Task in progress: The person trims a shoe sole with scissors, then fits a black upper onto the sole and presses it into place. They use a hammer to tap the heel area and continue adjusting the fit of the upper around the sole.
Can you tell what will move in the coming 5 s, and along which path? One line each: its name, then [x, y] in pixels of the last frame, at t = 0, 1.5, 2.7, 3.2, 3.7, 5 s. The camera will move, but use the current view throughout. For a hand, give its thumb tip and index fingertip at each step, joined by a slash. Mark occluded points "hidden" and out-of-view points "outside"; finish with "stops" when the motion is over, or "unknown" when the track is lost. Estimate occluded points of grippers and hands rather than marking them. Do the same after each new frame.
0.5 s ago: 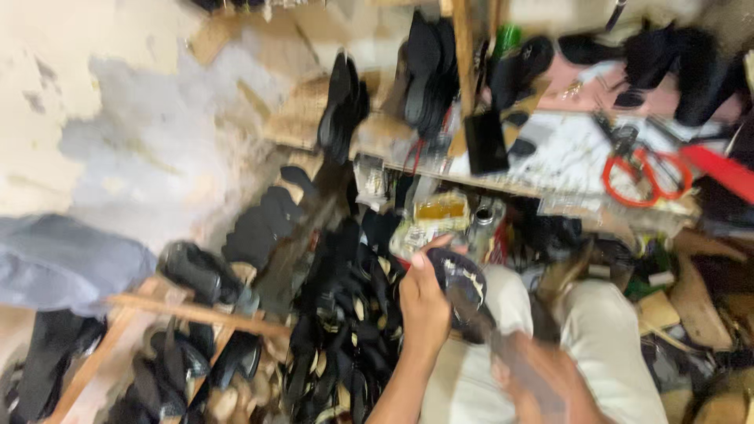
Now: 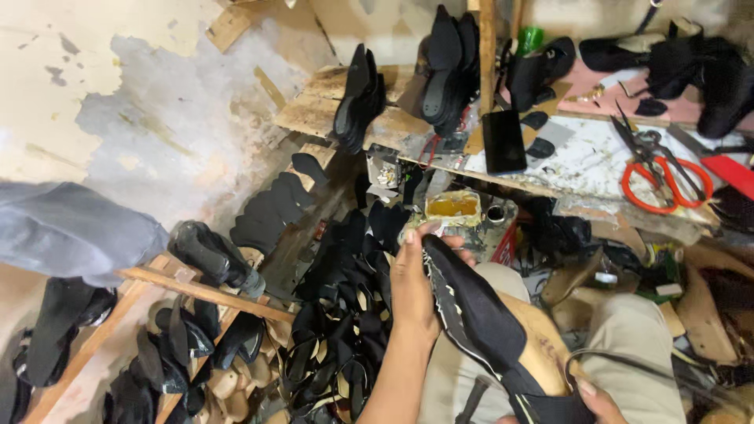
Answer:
black shoe on a wooden last: [501, 330] [458, 273] [463, 271] [489, 278] [522, 291] [507, 303]
metal pincers: hidden [589, 254] [536, 348] [536, 306] [562, 312] hidden
left hand: [400, 234]/[434, 224] [453, 227]/[463, 227] [441, 217]/[457, 223] [476, 227]/[502, 232] [522, 259]/[536, 257] [441, 247]/[493, 247]
right hand: [520, 353]/[516, 347] [561, 267]/[548, 263] [523, 338]/[532, 363] [529, 304]/[521, 320] [554, 315]/[561, 339] [554, 377]/[549, 334]

